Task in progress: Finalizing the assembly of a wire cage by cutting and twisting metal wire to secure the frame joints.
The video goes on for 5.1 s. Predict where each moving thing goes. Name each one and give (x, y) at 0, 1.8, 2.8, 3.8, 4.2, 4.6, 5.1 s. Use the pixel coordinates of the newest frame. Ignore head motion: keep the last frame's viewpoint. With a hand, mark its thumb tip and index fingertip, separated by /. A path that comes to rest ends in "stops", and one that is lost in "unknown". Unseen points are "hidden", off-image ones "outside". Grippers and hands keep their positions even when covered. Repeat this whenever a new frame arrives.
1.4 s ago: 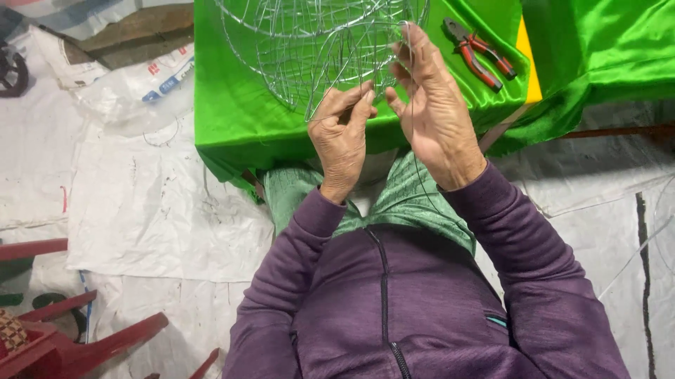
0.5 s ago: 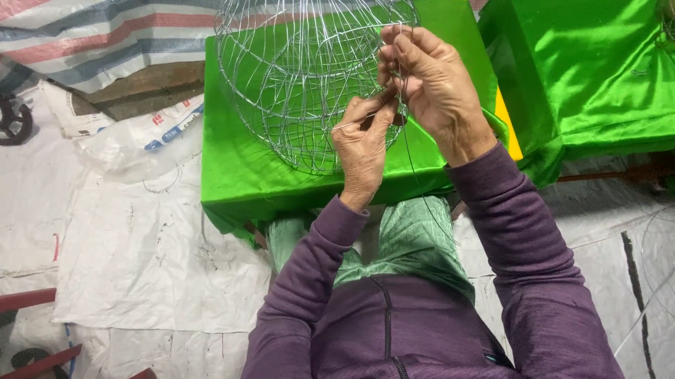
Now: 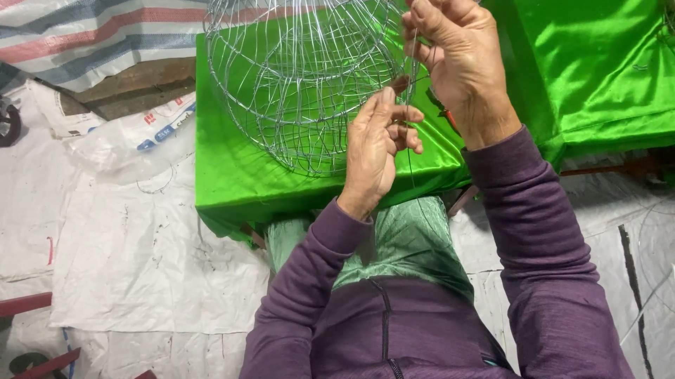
small curved wire panel: (409, 61) (392, 69) (399, 91) (411, 103) (383, 93) (381, 101) (367, 115)
red-handled pliers: (447, 114) (447, 114) (447, 114) (447, 114) (447, 114) (465, 110) (468, 106)
left hand: (391, 95)/(401, 91) (376, 117)/(376, 107) (387, 142)/(390, 138) (406, 148)/(407, 138) (378, 142)/(380, 134) (372, 151)/(372, 143) (360, 163)/(360, 155)
right hand: (412, 6)/(415, 4) (491, 26)/(497, 15) (464, 49)/(444, 45) unknown

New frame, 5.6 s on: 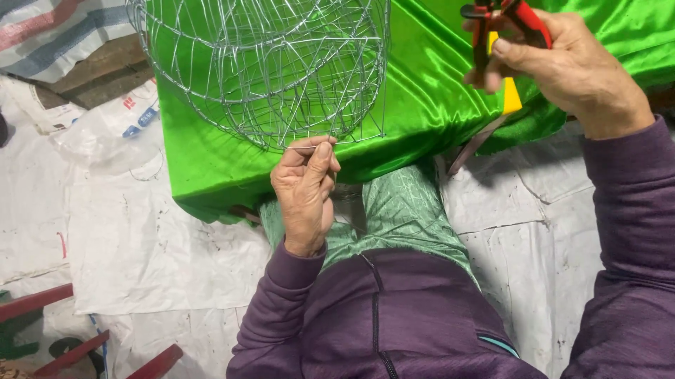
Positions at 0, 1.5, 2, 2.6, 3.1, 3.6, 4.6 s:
small curved wire panel: (337, 93) (353, 108) (353, 108) (340, 105) (352, 114) (346, 111) (378, 138)
red-handled pliers: (502, 21) (441, 87) (432, 94) (434, 85) (428, 91) (430, 89) hidden
left hand: (325, 146)/(330, 140) (341, 159)/(342, 154) (338, 159)/(339, 154) (329, 158)/(332, 153) (340, 163)/(343, 158) (337, 160)/(339, 155) (354, 195)/(355, 187)
right hand: (491, 44)/(470, 23) (467, 109)/(445, 53) (465, 113)/(447, 60) (467, 107)/(441, 50) (468, 115)/(438, 57) (464, 113)/(445, 64) (513, 72)/outside

